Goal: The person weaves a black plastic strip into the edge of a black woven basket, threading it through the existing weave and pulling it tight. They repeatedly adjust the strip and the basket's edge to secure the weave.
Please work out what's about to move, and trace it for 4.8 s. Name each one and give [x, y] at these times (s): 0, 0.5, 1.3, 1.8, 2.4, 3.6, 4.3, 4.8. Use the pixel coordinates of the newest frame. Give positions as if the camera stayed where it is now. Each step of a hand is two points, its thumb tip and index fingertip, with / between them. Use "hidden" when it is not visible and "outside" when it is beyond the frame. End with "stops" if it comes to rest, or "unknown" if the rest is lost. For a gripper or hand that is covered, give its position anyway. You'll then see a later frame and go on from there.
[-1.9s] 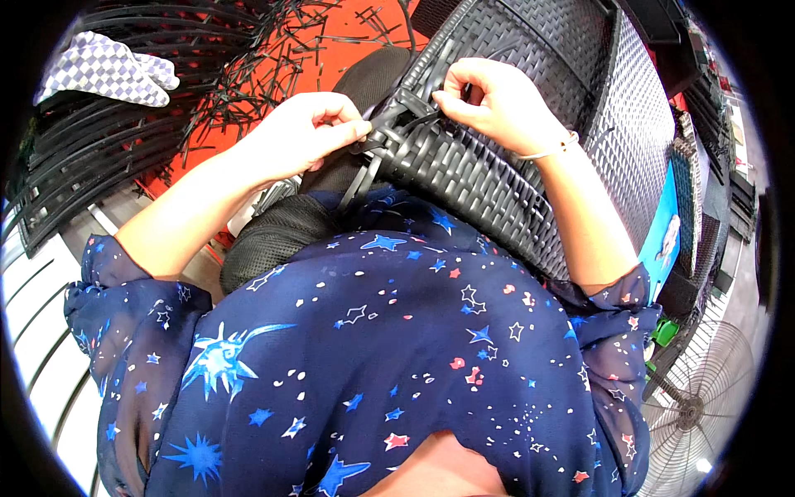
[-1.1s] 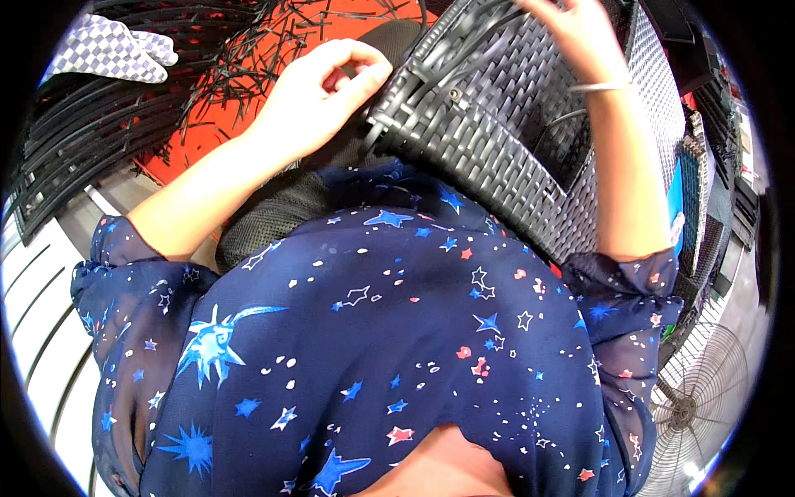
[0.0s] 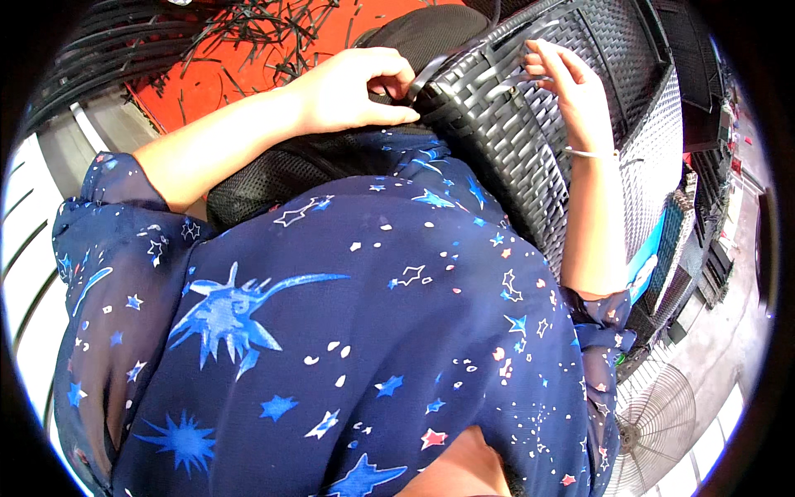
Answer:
black woven basket: [559, 118] [571, 108] [587, 105] [587, 109] [588, 114] [579, 107] [584, 113] [580, 113]
black plastic strip: [509, 62] [529, 46] [544, 30] [537, 36] [533, 36] [545, 34] [542, 44] [518, 60]
left hand: [405, 117]/[404, 99] [410, 98]/[411, 80] [419, 85]/[408, 78] [418, 85]/[401, 77] [416, 86]/[401, 79] [415, 68]/[420, 71] [438, 85]/[453, 61] [421, 82]/[424, 70]
right hand: [537, 48]/[530, 46] [564, 38]/[556, 40] [531, 47]/[528, 64] [529, 44]/[528, 62] [522, 53]/[517, 58] [523, 35]/[529, 51] [535, 63]/[537, 61] [523, 92]/[523, 113]

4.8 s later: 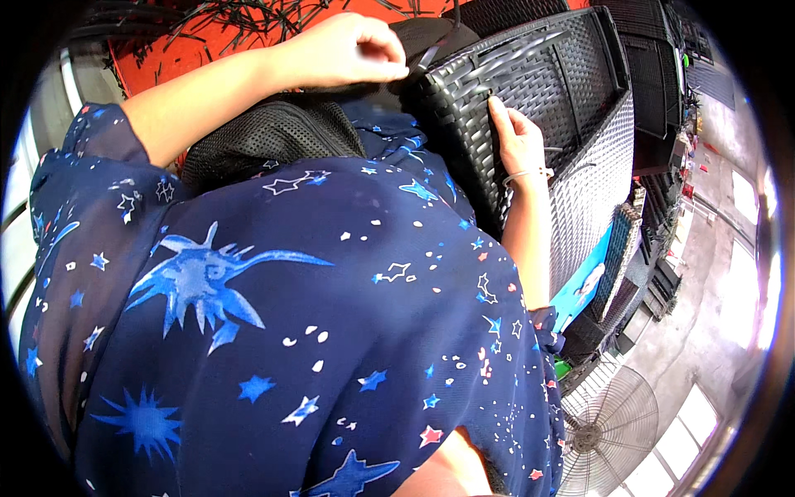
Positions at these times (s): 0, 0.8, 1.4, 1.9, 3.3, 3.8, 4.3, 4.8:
black woven basket: [540, 124] [538, 121] [539, 120] [547, 132] [543, 137] [547, 136] [552, 133] [556, 121]
black plastic strip: [491, 68] [410, 48] [411, 32] [465, 51] [386, 90] [379, 100] [394, 107] [405, 106]
left hand: [398, 80]/[401, 71] [371, 46]/[377, 55] [398, 10]/[405, 25] [429, 50]/[450, 48] [386, 89]/[380, 96] [388, 94]/[395, 92] [403, 90]/[407, 89] [405, 83]/[411, 81]
right hand: [488, 102]/[485, 123] [472, 88]/[476, 90] [462, 107]/[484, 92] [437, 110]/[454, 94] [405, 124]/[408, 115] [414, 124]/[440, 93] [442, 106]/[465, 79] [449, 99]/[467, 79]

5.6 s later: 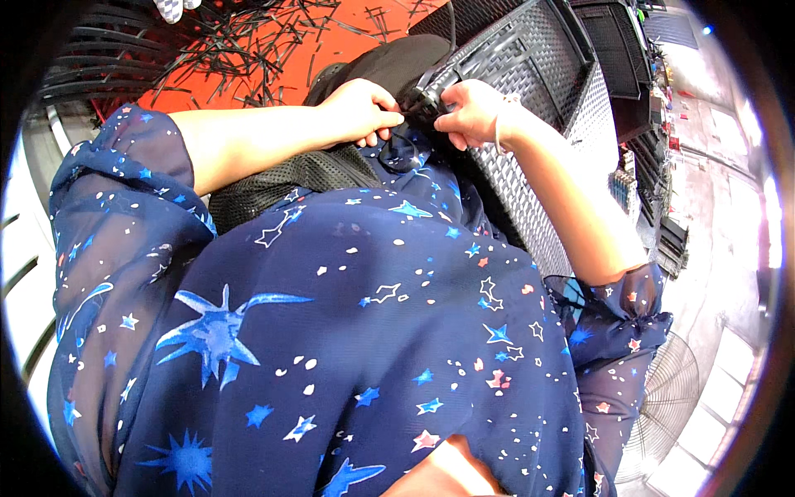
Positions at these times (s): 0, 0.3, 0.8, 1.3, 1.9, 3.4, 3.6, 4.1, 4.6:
black woven basket: [528, 112] [526, 109] [529, 118] [525, 114] [527, 114] [530, 127] [527, 133] [529, 129] [530, 140]
right hand: [436, 125]/[448, 125] [435, 127]/[445, 112] [426, 158]/[441, 112] [425, 161]/[434, 137] [415, 156]/[437, 109] [419, 170]/[433, 121] [421, 157]/[435, 141] [411, 159]/[430, 122] [411, 161]/[427, 120]

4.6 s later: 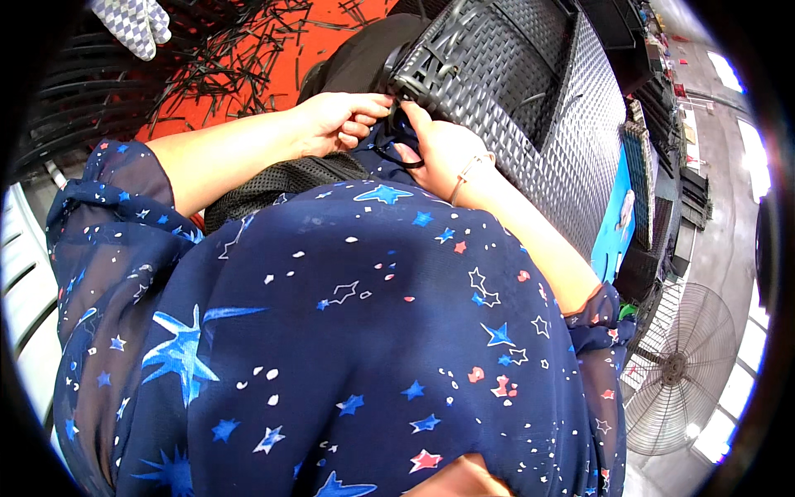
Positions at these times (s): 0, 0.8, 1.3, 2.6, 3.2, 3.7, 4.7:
black woven basket: [522, 106] [523, 104] [527, 103] [527, 84] [520, 78] [532, 106] [529, 132]
black plastic strip: [388, 147] [378, 140] [384, 140] [390, 145] [416, 146] [371, 133] [318, 117]
left hand: [385, 111]/[394, 106] [399, 94]/[379, 110] [395, 96]/[386, 112] [397, 107]/[400, 116] [403, 112]/[417, 105] [389, 86]/[373, 95] [325, 107]/[331, 102]
right hand: [400, 149]/[410, 105] [396, 148]/[410, 96] [416, 124]/[419, 111] [416, 110]/[416, 105] [437, 127]/[427, 109] [446, 127]/[460, 92] [424, 121]/[443, 83]

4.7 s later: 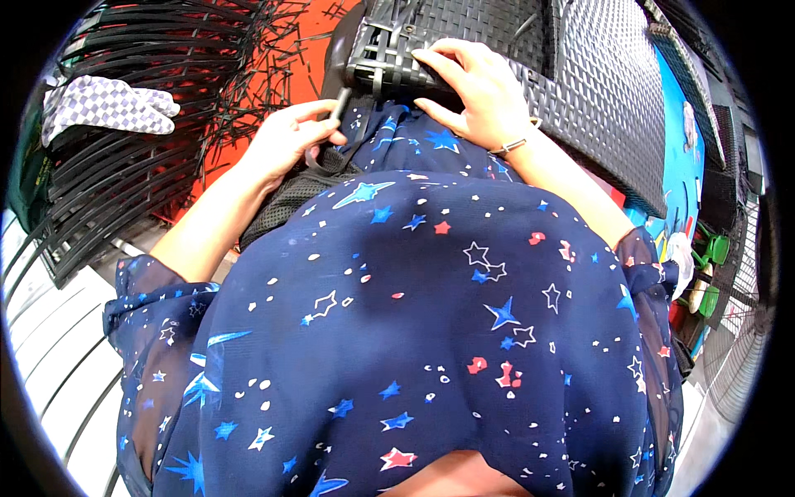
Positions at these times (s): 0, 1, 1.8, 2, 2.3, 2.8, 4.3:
black woven basket: [534, 68] hidden [504, 7] outside outside outside outside
black plastic strip: [330, 130] [375, 131] [378, 156] [396, 134] [445, 94] [468, 72] [500, 32]
left hand: [331, 119]/[339, 112] [376, 101]/[381, 97] [362, 105]/[365, 95] [353, 69]/[361, 59] outside outside outside

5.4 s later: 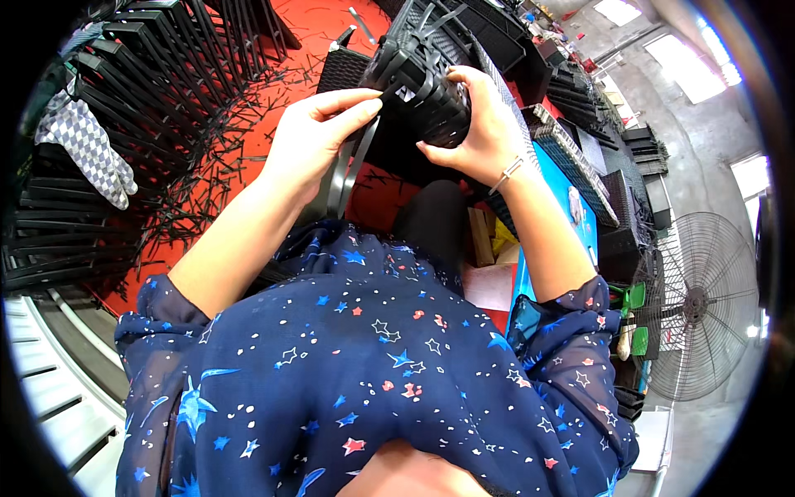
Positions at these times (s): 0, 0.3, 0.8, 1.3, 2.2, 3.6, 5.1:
black woven basket: [453, 93] [448, 91] [437, 88] [428, 97] [416, 123] [397, 156] [411, 145]
black plastic strip: [342, 186] [339, 185] [389, 181] [369, 168] [352, 197] [321, 182] [337, 156]
left hand: [376, 105]/[379, 97] [375, 105]/[380, 92] [382, 91]/[379, 78] [362, 115]/[367, 111] [347, 143]/[350, 148] [304, 202]/[310, 207] [298, 178]/[299, 177]
right hand: [431, 141]/[453, 75] [424, 139]/[447, 76] [410, 137]/[432, 72] [397, 159]/[414, 95] [373, 139]/[375, 126] [332, 101]/[344, 93] [375, 152]/[377, 145]

